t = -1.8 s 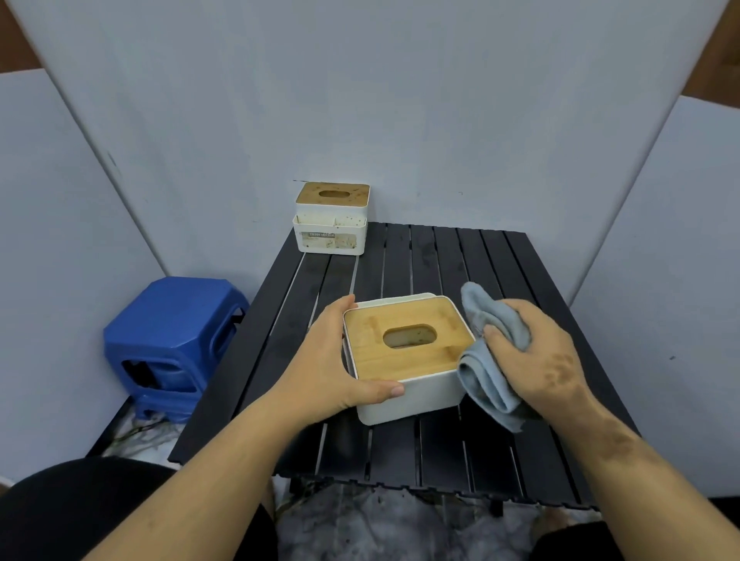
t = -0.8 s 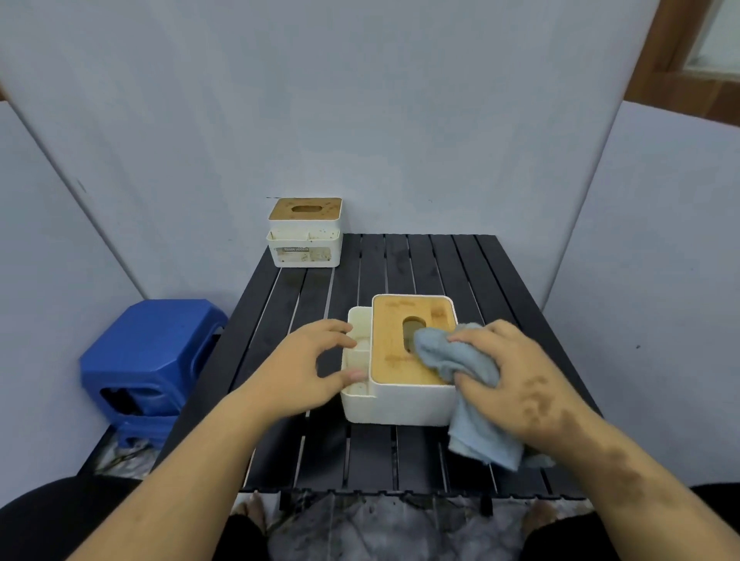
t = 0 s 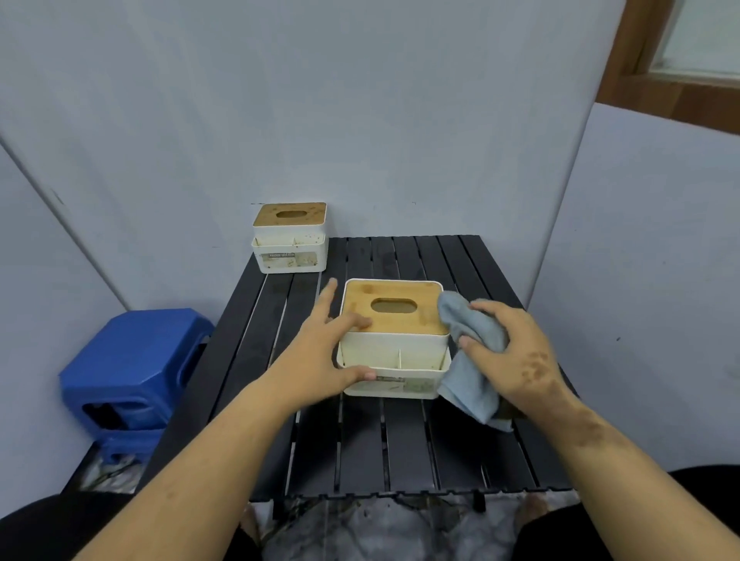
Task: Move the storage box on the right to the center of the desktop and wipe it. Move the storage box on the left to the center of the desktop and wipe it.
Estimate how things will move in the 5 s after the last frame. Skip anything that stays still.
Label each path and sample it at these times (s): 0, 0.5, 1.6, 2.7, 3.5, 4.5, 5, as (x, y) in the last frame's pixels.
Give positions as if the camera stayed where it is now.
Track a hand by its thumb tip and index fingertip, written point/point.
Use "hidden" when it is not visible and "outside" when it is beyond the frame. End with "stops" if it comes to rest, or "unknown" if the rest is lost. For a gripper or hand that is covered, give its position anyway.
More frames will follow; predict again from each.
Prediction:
white storage box with wooden lid: (394, 337) (396, 335) (394, 306) (400, 232) stops
stained white storage box with wooden lid: (290, 238) (290, 238) (290, 238) (290, 238) (291, 237) (298, 245) (369, 305)
light blue cloth: (473, 356) (445, 391) (444, 324) (437, 239) (329, 244) (330, 254) (427, 323)
left hand: (376, 376)/(373, 323) (381, 375)/(373, 322) (380, 336)/(366, 287) (393, 244)/(381, 216) (270, 251)/(253, 216) (282, 262)/(272, 223) (354, 345)/(334, 279)
right hand: (461, 339)/(468, 307) (459, 360)/(456, 360) (421, 341)/(434, 279) (424, 250)/(429, 210) (311, 247)/(326, 209) (314, 259)/(324, 217) (406, 341)/(411, 267)

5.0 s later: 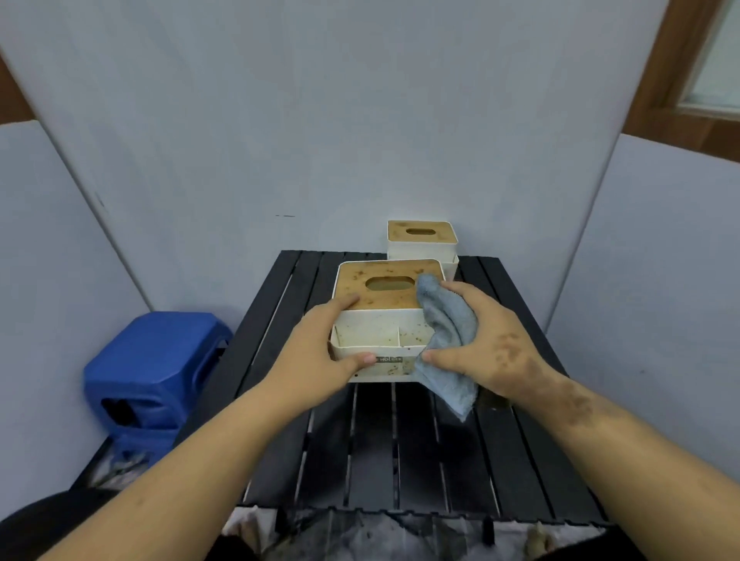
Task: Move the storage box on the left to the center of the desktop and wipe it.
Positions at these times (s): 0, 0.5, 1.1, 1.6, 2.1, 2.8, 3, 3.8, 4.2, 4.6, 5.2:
stained white storage box with wooden lid: (387, 320) (401, 373) (399, 373) (403, 373) (403, 373) (401, 375) (402, 375) (404, 373) (404, 379) stops
light blue cloth: (446, 341) (461, 406) (455, 371) (458, 341) (446, 340) (448, 342) (430, 344) (400, 322) (388, 336) (389, 345) (416, 327)
left hand: (372, 359)/(356, 292) (383, 419)/(372, 346) (389, 416)/(374, 350) (388, 416)/(374, 351) (388, 417)/(374, 349) (370, 413)/(364, 407) (373, 414)/(362, 410) stops
right hand: (424, 358)/(433, 285) (441, 427)/(448, 346) (433, 356)/(429, 342) (425, 321)/(429, 313) (421, 327)/(426, 320) (418, 332)/(417, 313) (404, 346)/(393, 325) (379, 301)/(384, 296) (373, 347)/(373, 282) (375, 360)/(354, 304) (399, 315)/(390, 297)

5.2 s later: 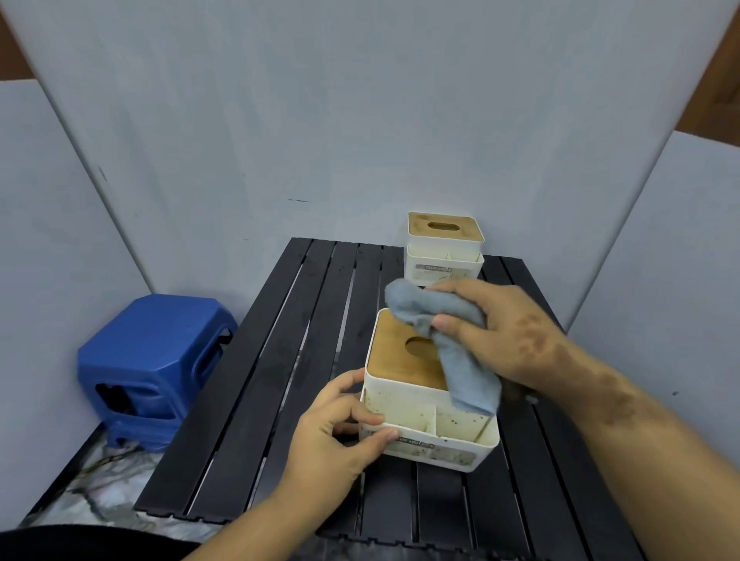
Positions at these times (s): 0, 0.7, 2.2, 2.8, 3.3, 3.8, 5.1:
light blue cloth: (452, 338) (425, 361) (418, 350) (418, 344) (491, 362) (499, 406) (418, 387)
left hand: (398, 434)/(380, 431) (393, 433)/(381, 431) (400, 430)/(384, 429) (402, 433)/(385, 434) (396, 434)/(382, 432) (400, 433)/(382, 434) (407, 435)/(396, 437)
right hand: (433, 322)/(422, 300) (407, 371)/(401, 312) (401, 349)/(380, 312) (411, 334)/(384, 311) (463, 361)/(457, 313) (482, 400)/(464, 362) (398, 386)/(385, 361)

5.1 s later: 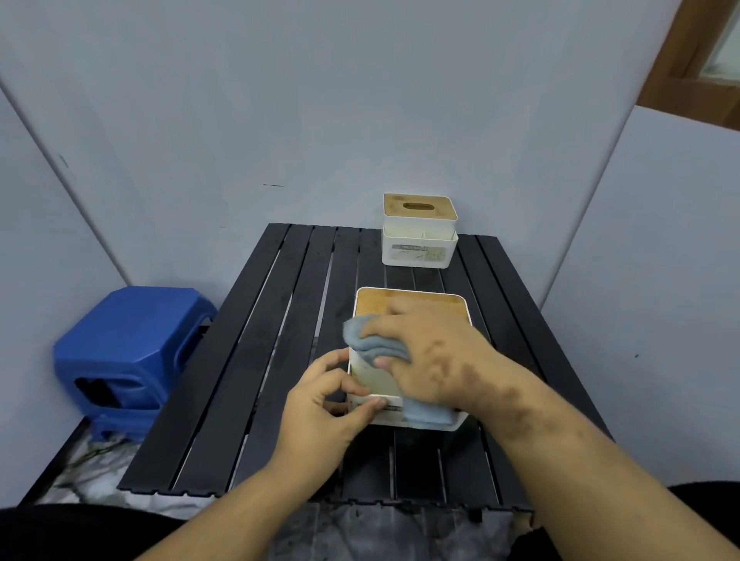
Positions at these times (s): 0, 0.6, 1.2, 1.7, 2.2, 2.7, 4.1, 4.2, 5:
stained white storage box with wooden lid: (409, 357) (412, 355) (410, 355) (413, 354) (410, 357) (412, 357) (408, 356) (398, 353) (426, 341)
light blue cloth: (391, 356) (400, 304) (366, 308) (484, 328) (400, 344) (382, 341) (501, 376) (490, 382) (503, 385)
left hand: (382, 403)/(371, 404) (385, 401)/(372, 403) (382, 398)/(367, 402) (383, 397)/(366, 402) (384, 397)/(367, 401) (386, 397)/(369, 400) (357, 373)/(353, 373) (343, 351)/(340, 350) (425, 285)/(419, 271)
right hand: (371, 356)/(359, 334) (391, 308)/(380, 290) (350, 317)/(332, 300) (467, 334)/(445, 309) (394, 351)/(372, 328) (364, 344)/(349, 328) (490, 390)/(465, 345) (473, 387)/(452, 341) (489, 358)/(490, 320)

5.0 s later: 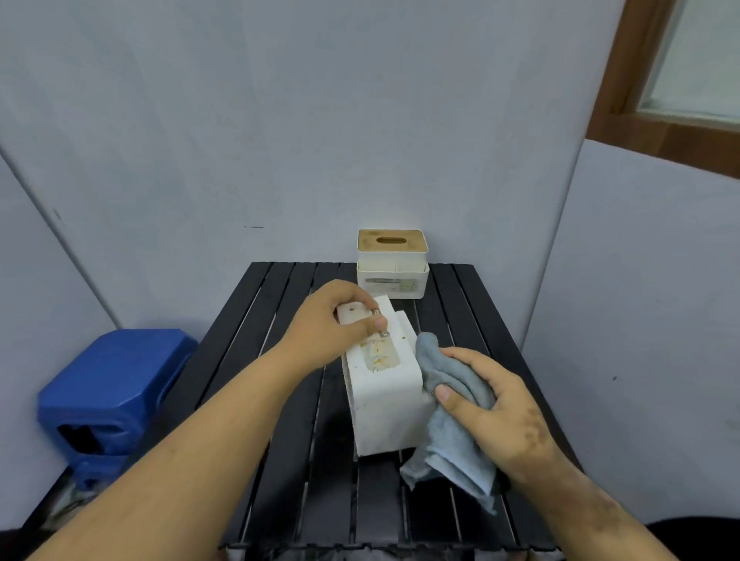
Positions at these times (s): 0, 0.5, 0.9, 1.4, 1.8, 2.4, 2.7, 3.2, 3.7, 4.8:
light blue cloth: (451, 419) (468, 393) (387, 306) (375, 305) (379, 303) (385, 310) (415, 305) (389, 386) (363, 404) (387, 424)
left hand: (380, 320)/(373, 308) (367, 402)/(364, 355) (367, 393)/(364, 357) (370, 394)/(365, 358) (371, 391)/(364, 356) (377, 397)/(372, 363) (346, 311)/(357, 288) (377, 313)/(405, 307) stops
right hand: (438, 392)/(437, 353) (450, 377)/(447, 331) (365, 302)/(354, 291) (363, 311)/(347, 302) (365, 300)/(351, 293) (373, 311)/(356, 296) (402, 307)/(385, 280) (386, 398)/(349, 372) (384, 444)/(342, 426) (412, 469)/(378, 436)

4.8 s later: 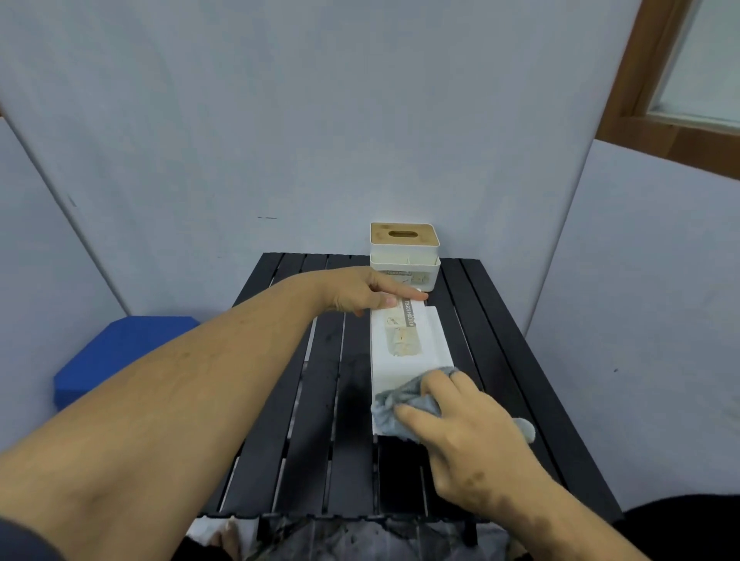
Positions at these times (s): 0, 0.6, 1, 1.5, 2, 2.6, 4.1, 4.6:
stained white storage box with wooden lid: (409, 356) (414, 362) (398, 357) (392, 352) (391, 352) (394, 355) (402, 365) (405, 366)
light blue cloth: (412, 405) (503, 373) (460, 382) (442, 334) (434, 325) (447, 335) (470, 370) (456, 372)
left hand: (402, 303)/(429, 297) (392, 299)/(401, 289) (387, 373)/(405, 311) (382, 370)/(401, 313) (382, 365)/(399, 310) (381, 370)/(401, 314) (394, 378)/(410, 320) (399, 380)/(412, 319)
right hand: (435, 447)/(403, 416) (479, 336)/(473, 316) (436, 352)/(432, 330) (425, 332)/(427, 297) (420, 329)/(420, 297) (426, 340)/(426, 309) (453, 377)/(460, 344) (437, 375)/(445, 345)

